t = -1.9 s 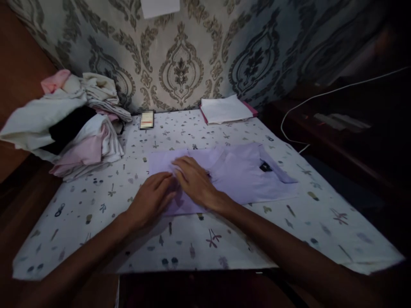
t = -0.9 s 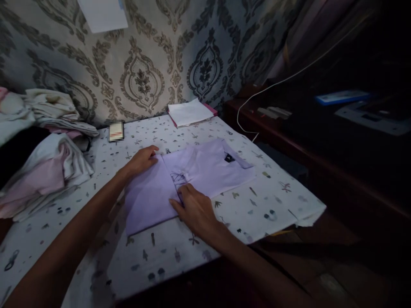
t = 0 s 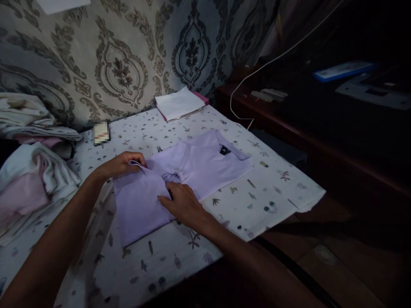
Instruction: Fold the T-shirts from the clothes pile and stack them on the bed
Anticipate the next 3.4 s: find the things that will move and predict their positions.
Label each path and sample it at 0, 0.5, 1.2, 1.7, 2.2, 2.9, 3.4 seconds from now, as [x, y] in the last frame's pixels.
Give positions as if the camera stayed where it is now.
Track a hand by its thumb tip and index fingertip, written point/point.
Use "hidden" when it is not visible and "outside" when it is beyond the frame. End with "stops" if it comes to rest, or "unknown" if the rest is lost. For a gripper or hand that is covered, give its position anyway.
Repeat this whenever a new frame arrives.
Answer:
lavender T-shirt: [179, 178] [181, 174] [185, 175] [185, 173] [187, 174] [186, 174] [184, 172]
left hand: [144, 170]/[143, 169] [154, 162]/[154, 162] [150, 177]/[155, 163] [153, 179]/[155, 162] [121, 173]/[121, 163] [121, 169]/[118, 171] [112, 189]/[111, 193]
right hand: [160, 197]/[167, 200] [174, 189]/[178, 196] [156, 193]/[148, 179] [136, 171]/[140, 158] [137, 173]/[141, 160] [120, 183]/[127, 167] [121, 184]/[126, 167]

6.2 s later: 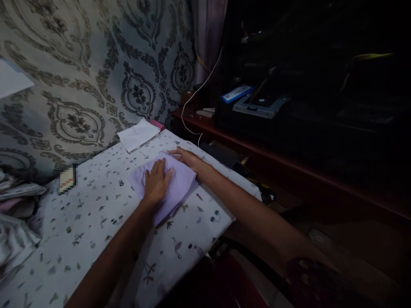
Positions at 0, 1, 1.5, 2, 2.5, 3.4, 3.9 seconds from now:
left hand: [170, 169]/[164, 159] [169, 215]/[176, 208] [167, 197]/[169, 196] [137, 176]/[136, 172] [133, 172]/[132, 175] [155, 231]/[157, 231] [155, 186]/[146, 176]
right hand: [170, 148]/[167, 154] [178, 163]/[169, 161] [170, 160]/[167, 159] [154, 165]/[154, 158] [146, 176]/[146, 167] [140, 186]/[139, 178] [150, 173]/[147, 168]

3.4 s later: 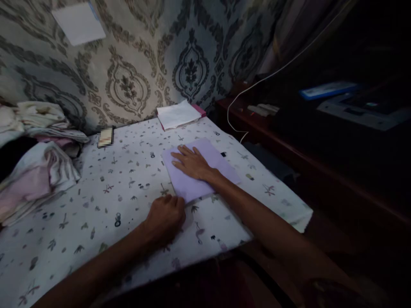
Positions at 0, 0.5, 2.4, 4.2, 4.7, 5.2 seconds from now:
lavender T-shirt: [198, 170] [198, 174] [183, 166] [180, 112] stops
left hand: [179, 208]/[179, 209] [189, 166]/[181, 153] [168, 170]/[164, 165] unknown
right hand: [172, 162]/[171, 154] [184, 152]/[181, 147] [198, 151]/[196, 150] [196, 110]/[197, 111] [181, 108]/[181, 104] [176, 119]/[173, 116]

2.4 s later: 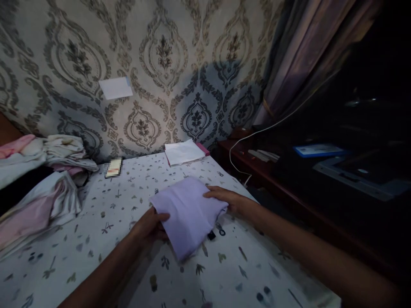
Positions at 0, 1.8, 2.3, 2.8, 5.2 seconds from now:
lavender T-shirt: [188, 214] [186, 152] [185, 153] [189, 153] [186, 154]
black T-shirt: [22, 186] [22, 186] [22, 186] [22, 186] [0, 183]
right hand: [202, 194]/[200, 193] [200, 149]/[202, 150] [187, 146]/[187, 143] [182, 157]/[179, 153] unknown

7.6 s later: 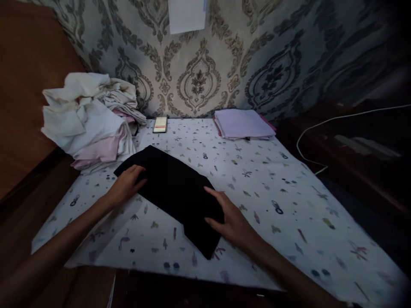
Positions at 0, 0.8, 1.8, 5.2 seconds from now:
black T-shirt: [175, 190] [194, 196] [200, 198] [228, 138]
left hand: [147, 180]/[148, 173] [128, 189]/[125, 187] [140, 157]/[147, 165] [133, 125]/[131, 123]
right hand: [206, 213]/[204, 186] [268, 173]/[265, 177] [143, 179]/[147, 157] [367, 158]/[374, 142]

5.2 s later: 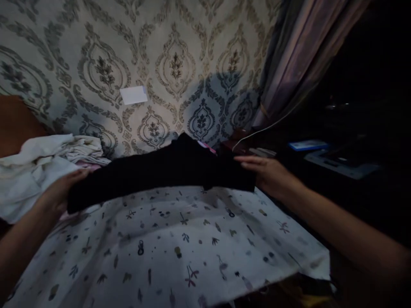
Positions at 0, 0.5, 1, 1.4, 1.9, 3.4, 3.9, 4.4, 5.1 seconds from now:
black T-shirt: [168, 169] [174, 204] [175, 226] [176, 227] [178, 229] [172, 226] [173, 224] [174, 227] [175, 228]
left hand: [95, 174]/[93, 173] [100, 231]/[100, 223] unknown
right hand: [239, 165]/[235, 157] [243, 211]/[240, 203] [237, 216]/[233, 216] [200, 200]/[197, 189] [187, 182]/[183, 179] [215, 190]/[210, 189] [216, 190]/[209, 187] [207, 173]/[211, 172] [197, 189]/[192, 190]

